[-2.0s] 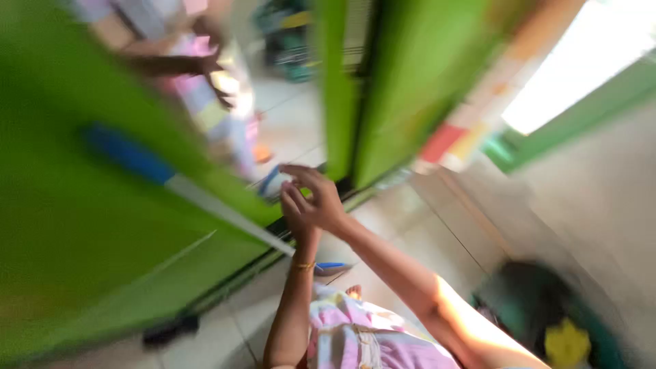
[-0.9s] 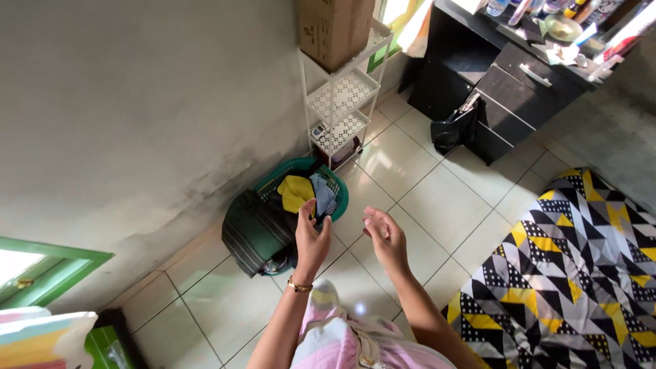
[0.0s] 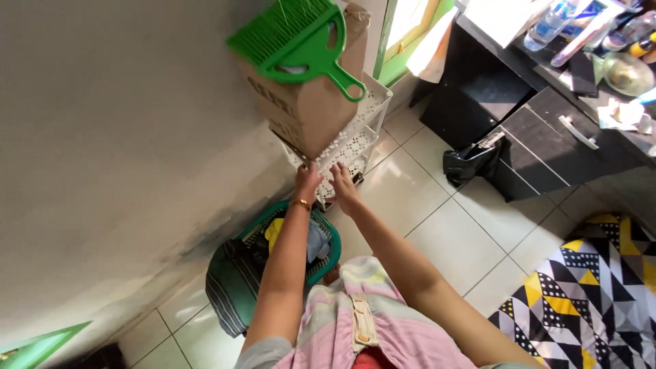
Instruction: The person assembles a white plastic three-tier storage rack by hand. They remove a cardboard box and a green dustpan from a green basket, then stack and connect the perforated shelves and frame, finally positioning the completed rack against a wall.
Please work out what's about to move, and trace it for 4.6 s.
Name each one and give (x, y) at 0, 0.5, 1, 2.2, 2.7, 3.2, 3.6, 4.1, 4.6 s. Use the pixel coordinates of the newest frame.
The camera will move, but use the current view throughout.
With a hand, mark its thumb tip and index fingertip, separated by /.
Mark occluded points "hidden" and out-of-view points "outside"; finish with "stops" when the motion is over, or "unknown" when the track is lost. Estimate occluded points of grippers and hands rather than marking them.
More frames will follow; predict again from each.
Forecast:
white plastic tiered rack: (346, 138) (324, 145) (303, 193) (307, 190) (311, 204) (326, 162) stops
brown cardboard box: (308, 103) (308, 103) (308, 103) (308, 103) (308, 103) (292, 170) (240, 170) (129, 190) (167, 263)
green dustpan and brush set: (297, 43) (297, 43) (297, 43) (297, 43) (297, 43) (297, 43) (313, 129) (173, 182) (166, 261)
left hand: (313, 158)/(312, 160) (314, 165)/(316, 168) (267, 153)/(283, 161) (268, 137)/(283, 156) (270, 153)/(279, 164) (222, 134)/(246, 108) (161, 156)/(164, 111) (65, 251)/(63, 226) (151, 294)/(142, 283)
right hand: (334, 164)/(336, 161) (331, 145)/(330, 150) (341, 168)/(339, 170) (349, 179)/(340, 180) (377, 185)/(378, 177) (375, 200)/(367, 161) (262, 189)/(265, 147) (166, 198)/(172, 205) (163, 266)/(167, 252)

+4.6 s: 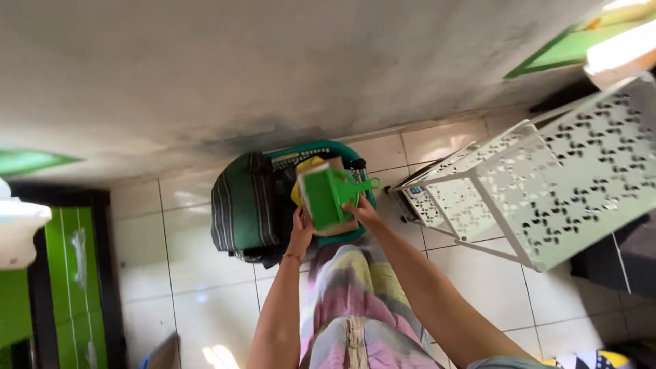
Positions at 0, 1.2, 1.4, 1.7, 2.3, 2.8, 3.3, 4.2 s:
white plastic tiered rack: (548, 184) (548, 184) (528, 209) (514, 198) (511, 200) (506, 201) (505, 199) (521, 198)
brown cardboard box: (328, 197) (378, 238) stops
left hand: (315, 223)/(305, 205) (578, 311)/(613, 283) (551, 315)/(596, 293) (548, 291)/(589, 285) (547, 291)/(582, 298) (559, 287)/(585, 295) (562, 291)/(580, 295) (556, 284)/(566, 288)
right hand: (341, 205)/(343, 190) (577, 308)/(577, 302) (493, 289)/(486, 287) (466, 269)/(458, 261) (475, 263)/(472, 253) (485, 284)/(478, 277) (482, 258)/(473, 252) (577, 268)/(562, 269)

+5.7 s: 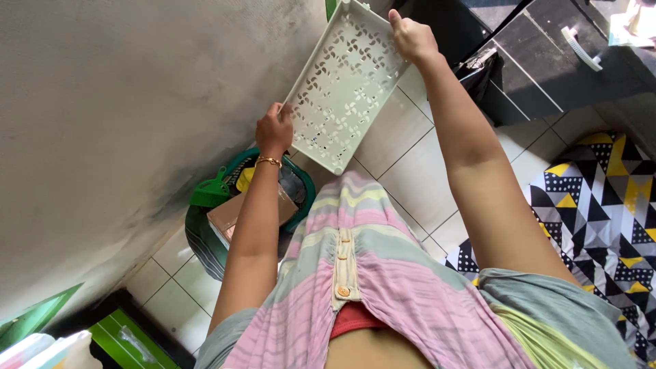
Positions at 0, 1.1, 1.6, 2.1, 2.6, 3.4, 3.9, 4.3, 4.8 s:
white plastic tiered rack: (343, 87) (372, 67) (382, 73) (384, 69) (394, 83) (404, 103) (392, 111) (390, 112) (416, 107)
left hand: (291, 102)/(286, 108) (371, 89)/(378, 99) (335, 30)/(308, 11) (328, 50)/(308, 32) (331, 108)/(324, 109) (340, 176)/(337, 168) (334, 174)/(330, 173) (335, 174)/(333, 171) (320, 173)/(309, 154)
right hand: (390, 11)/(397, 29) (391, 97)/(419, 77) (400, 115)/(425, 95) (453, 82)/(460, 53) (478, 76)/(480, 64) (328, 177)/(326, 169) (322, 171)/(326, 170) (321, 176)/(320, 172) (339, 177)/(341, 172)

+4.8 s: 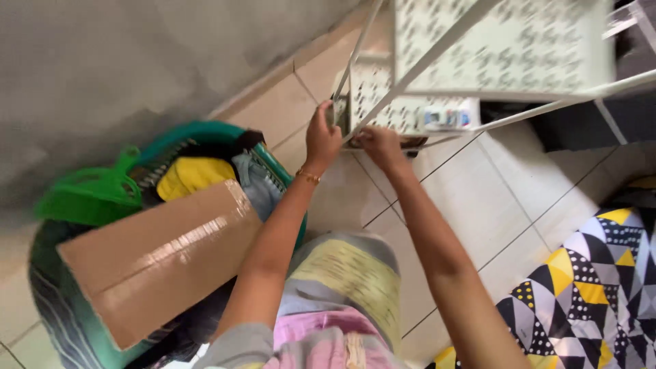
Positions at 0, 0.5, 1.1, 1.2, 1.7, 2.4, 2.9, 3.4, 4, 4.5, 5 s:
white plastic tiered rack: (461, 67) (466, 52) (483, 31) (480, 32) (474, 43) (481, 67) (482, 61) (492, 59) (493, 68) (527, 91) (558, 145)
left hand: (339, 127)/(331, 102) (409, 16)/(366, 5) (413, 18)/(393, 36) (411, 20)/(392, 39) (398, 21)/(390, 38) (404, 30)/(398, 44) (410, 26)/(401, 43) (418, 24)/(408, 41) (429, 29)/(417, 44) (464, 52)/(451, 65) (504, 133)/(486, 143)
right hand: (358, 136)/(361, 132) (612, 28)/(594, 43) (543, 24)/(543, 61) (536, 28)/(530, 65) (545, 56)/(519, 86) (543, 107)/(517, 129) (545, 100)/(512, 115) (550, 103)/(514, 116) (544, 115)/(515, 123) (577, 134)/(540, 146) (595, 182)/(599, 191)

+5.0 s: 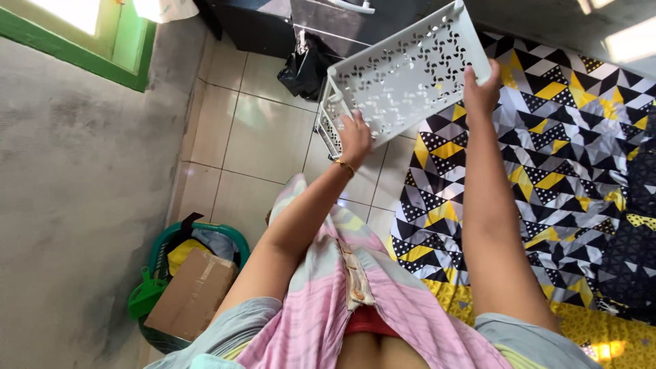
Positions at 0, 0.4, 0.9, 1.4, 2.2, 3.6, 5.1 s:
white plastic tiered rack: (405, 82) (439, 78) (444, 123) (419, 150) (419, 149) (407, 112) (497, 82)
left hand: (360, 109)/(360, 120) (404, 128)/(395, 143) (407, 55)/(405, 50) (410, 79)/(422, 69) (418, 71)/(424, 66) (361, 110)/(360, 105) (477, 33)/(483, 28)
right hand: (468, 67)/(482, 64) (492, 79)/(508, 75) (503, 120)/(524, 116) (492, 134)/(504, 130) (490, 135)/(493, 135) (411, 163)/(411, 160) (454, 112)/(450, 115)

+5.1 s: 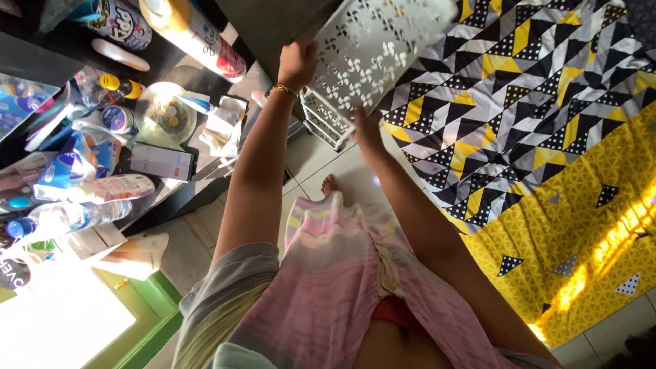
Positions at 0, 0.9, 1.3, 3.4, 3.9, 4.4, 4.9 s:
white plastic tiered rack: (369, 56) (345, 65) (336, 70) (339, 82) (320, 122) (328, 121) (326, 127)
left hand: (317, 46)/(319, 39) (288, 59)/(287, 48) (297, 169)/(283, 156) (297, 165)/(287, 155) (284, 155)/(285, 148) (288, 167)/(281, 159) (286, 164)/(278, 154)
right hand: (360, 103)/(366, 103) (321, 141)/(324, 139) (316, 148)/(318, 147) unknown

